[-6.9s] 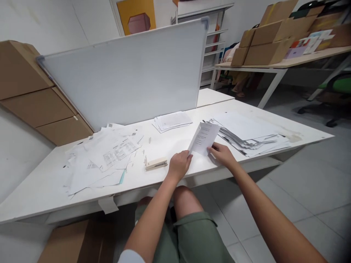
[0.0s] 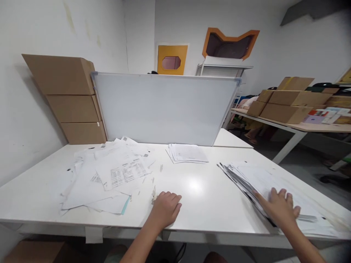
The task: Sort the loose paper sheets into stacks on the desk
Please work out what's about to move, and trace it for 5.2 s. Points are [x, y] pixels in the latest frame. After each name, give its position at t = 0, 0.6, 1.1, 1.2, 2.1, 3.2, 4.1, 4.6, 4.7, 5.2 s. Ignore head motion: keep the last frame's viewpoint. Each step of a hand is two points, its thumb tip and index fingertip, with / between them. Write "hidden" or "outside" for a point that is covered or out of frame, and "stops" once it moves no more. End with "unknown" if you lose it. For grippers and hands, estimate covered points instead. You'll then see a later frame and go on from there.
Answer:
small form with dense table and logo: [127, 173] [127, 173] [127, 173] [127, 173] [129, 172] [169, 157] stops
left hand: [179, 205]/[182, 199] [180, 206]/[182, 201] [179, 204]/[183, 193] [172, 201]/[176, 189] [114, 168]/[110, 167] [154, 152]/[152, 152] [154, 152]/[152, 154] [153, 151]/[151, 154] stops
right hand: [259, 191]/[274, 190] [261, 191]/[266, 196] [182, 178]/[181, 169] [170, 179]/[169, 170] [171, 177]/[169, 167] [185, 156]/[187, 155] [188, 158]/[185, 156] stops

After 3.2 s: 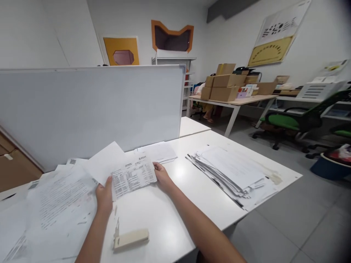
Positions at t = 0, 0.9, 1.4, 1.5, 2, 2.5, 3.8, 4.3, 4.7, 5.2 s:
small form with dense table and logo: [133, 176] [132, 177] [131, 176] [131, 176] [130, 178] [129, 178] [122, 180] [127, 176] [128, 188] [130, 185]
small sheet with grid table: [104, 162] [105, 162] [105, 161] [105, 161] [102, 162] [102, 163] [101, 163] [105, 162] [126, 167] [126, 166]
left hand: [112, 176]/[110, 176] [110, 177]/[111, 179] [108, 177]/[109, 179] [107, 177]/[108, 179] [104, 179]/[106, 180] [104, 179]/[106, 180] [101, 180]/[105, 177] [107, 179]/[114, 177] [118, 178]/[118, 177] [119, 180]/[116, 178]
right hand: [150, 169]/[152, 166] [154, 169]/[150, 168] [154, 169]/[151, 167] [154, 168]/[151, 167] [154, 170]/[151, 168] [154, 170]/[151, 168] [149, 170]/[147, 169] [147, 169]/[145, 166] [143, 176]/[141, 173] [144, 174]/[142, 175]

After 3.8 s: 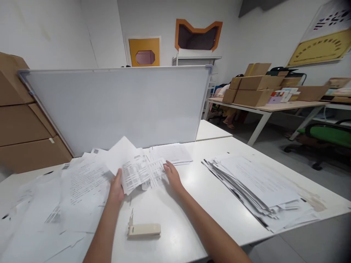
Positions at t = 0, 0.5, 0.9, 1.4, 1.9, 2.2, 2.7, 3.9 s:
small form with dense table and logo: [137, 172] [143, 169] [143, 181] [145, 178] [150, 178] [153, 181] [155, 178] [151, 165]
small sheet with grid table: [121, 154] [124, 153] [142, 161] [142, 159] [171, 191] [172, 190] hidden [167, 187]
left hand: [120, 169]/[123, 167] [125, 169]/[130, 168] [134, 170]/[134, 169] [135, 171]/[132, 169] [131, 172]/[130, 167] [135, 173]/[135, 166] [137, 173]/[133, 164] [137, 171]/[136, 171]
right hand: [164, 166]/[161, 166] [162, 165]/[160, 162] [158, 171]/[156, 168] [160, 169]/[156, 170] [172, 170]/[172, 171] [176, 161]/[169, 163] [170, 173]/[167, 166] [169, 163]/[168, 159]

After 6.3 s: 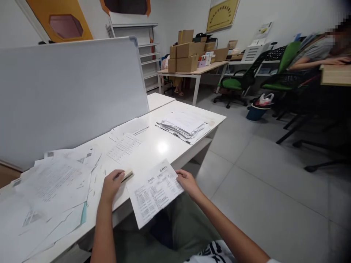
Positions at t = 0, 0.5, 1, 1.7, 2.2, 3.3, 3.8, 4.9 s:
small form with dense table and logo: [155, 192] [150, 182] [147, 178] [141, 173] [179, 119] [174, 123] stops
letter with red stamps: [49, 184] [49, 184] [49, 184] [49, 184] [49, 184] [49, 184] [50, 199] [106, 160]
cream stapler: [123, 178] [124, 179] [124, 179] [125, 176] [124, 175] [116, 187] stops
left hand: [123, 173]/[124, 173] [131, 178]/[130, 169] [131, 177]/[132, 169] [131, 179]/[132, 169] [127, 177]/[127, 164] [85, 187]/[71, 185] [89, 185]/[82, 184] [108, 181]/[108, 172]
right hand: [178, 179]/[173, 175] [174, 172]/[168, 167] [173, 169]/[168, 164] [171, 163]/[165, 158] [199, 127]/[199, 121] [127, 161]/[129, 158] [128, 163]/[129, 158] [133, 159]/[131, 153]

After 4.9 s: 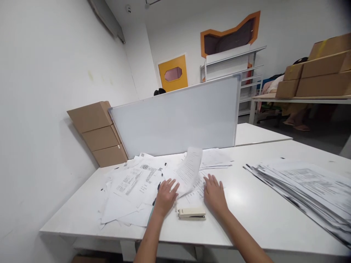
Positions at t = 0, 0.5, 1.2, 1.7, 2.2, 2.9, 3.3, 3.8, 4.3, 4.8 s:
letter with red stamps: [184, 174] [195, 182] [188, 181] [184, 180] [175, 179] [256, 214] outside [251, 246] [260, 253] [243, 242]
cream stapler: [191, 214] [191, 214] [191, 214] [191, 214] [191, 214] [191, 214] [195, 209] [194, 205] stops
left hand: [178, 194]/[181, 186] [177, 193]/[181, 190] [180, 192]/[182, 187] [179, 190]/[181, 186] [177, 188]/[177, 180] [174, 187]/[177, 183] [192, 212]/[198, 202] [191, 211]/[201, 203] [192, 211]/[201, 202] [196, 213]/[203, 203]
right hand: [206, 187]/[205, 179] [220, 183]/[219, 178] [206, 177]/[212, 175] [195, 173]/[195, 169] [192, 186]/[184, 174] [293, 231]/[288, 227] [289, 245]/[279, 238] [260, 215]/[254, 210] [263, 215]/[257, 209] [249, 209]/[245, 207]

